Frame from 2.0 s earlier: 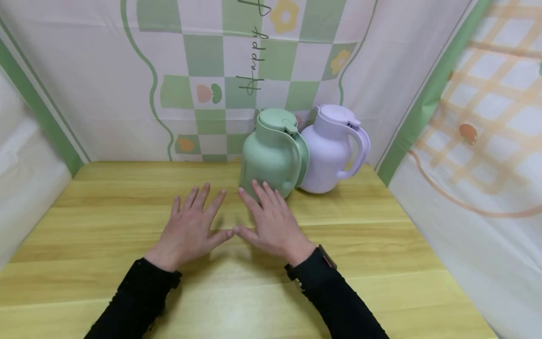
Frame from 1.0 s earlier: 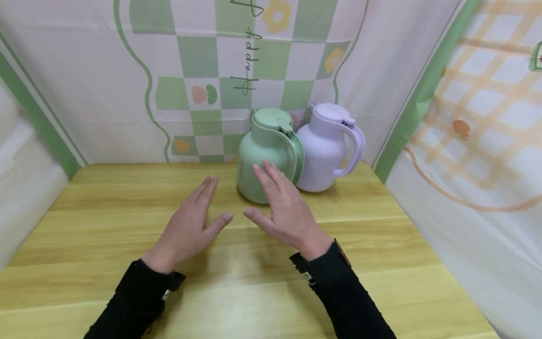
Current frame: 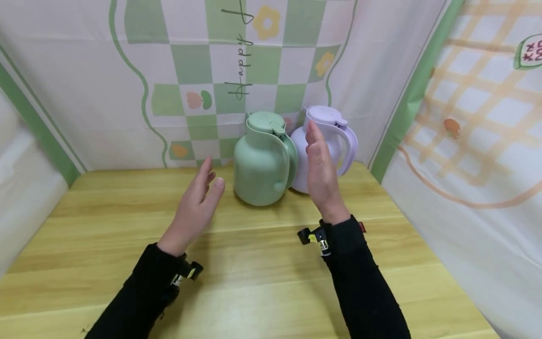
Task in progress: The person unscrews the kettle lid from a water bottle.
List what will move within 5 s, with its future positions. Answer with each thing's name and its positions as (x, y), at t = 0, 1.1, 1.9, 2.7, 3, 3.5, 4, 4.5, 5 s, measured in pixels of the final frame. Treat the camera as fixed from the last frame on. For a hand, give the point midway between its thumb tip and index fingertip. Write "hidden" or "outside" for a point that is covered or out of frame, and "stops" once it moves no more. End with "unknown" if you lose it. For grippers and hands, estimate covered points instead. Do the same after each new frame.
left hand: (227, 165) (238, 150) (246, 149) (250, 148) (249, 148) (244, 150) (243, 149) (256, 158) (261, 162)
right hand: (323, 130) (318, 132) (313, 137) (310, 142) (308, 143) (301, 146) (299, 147) (289, 156) (289, 163)

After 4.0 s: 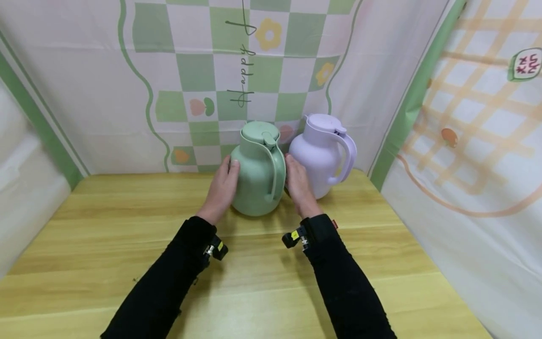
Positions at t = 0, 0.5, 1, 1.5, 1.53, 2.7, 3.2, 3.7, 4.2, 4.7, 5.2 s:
green thermos kettle: (258, 172) (258, 173) (257, 172) (256, 174) (255, 174) (248, 181) (246, 185) (245, 189) (242, 193) (241, 197) (240, 198)
green kettle lid: (260, 132) (259, 132) (259, 132) (257, 133) (257, 133) (249, 140) (247, 143) (245, 147) (242, 150) (241, 153) (241, 155)
left hand: (245, 154) (257, 163) (261, 167) (262, 168) (261, 168) (250, 175) (248, 179) (247, 184) (244, 187) (242, 191) (241, 194)
right hand: (299, 153) (290, 162) (289, 169) (287, 171) (286, 171) (280, 177) (278, 181) (276, 185) (273, 188) (273, 193) (272, 195)

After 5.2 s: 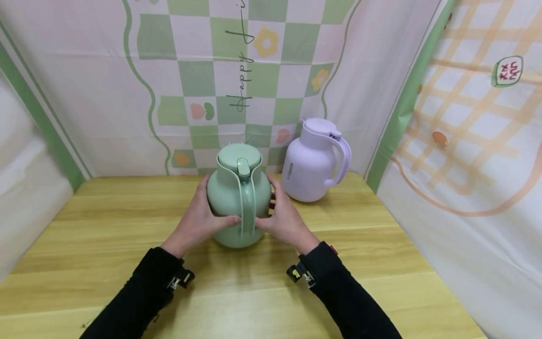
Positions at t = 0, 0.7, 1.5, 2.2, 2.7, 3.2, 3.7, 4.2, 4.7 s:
right hand: (270, 196) (269, 198) (269, 202) (271, 202) (285, 184) (279, 189) (252, 207) (244, 213) (247, 222)

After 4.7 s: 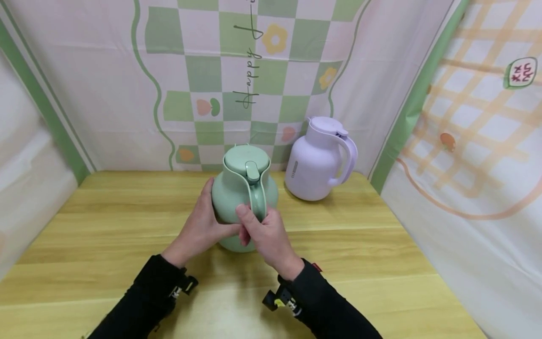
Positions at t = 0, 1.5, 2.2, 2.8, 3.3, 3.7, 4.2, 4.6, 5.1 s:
left hand: (248, 201) (246, 152) (277, 165) stops

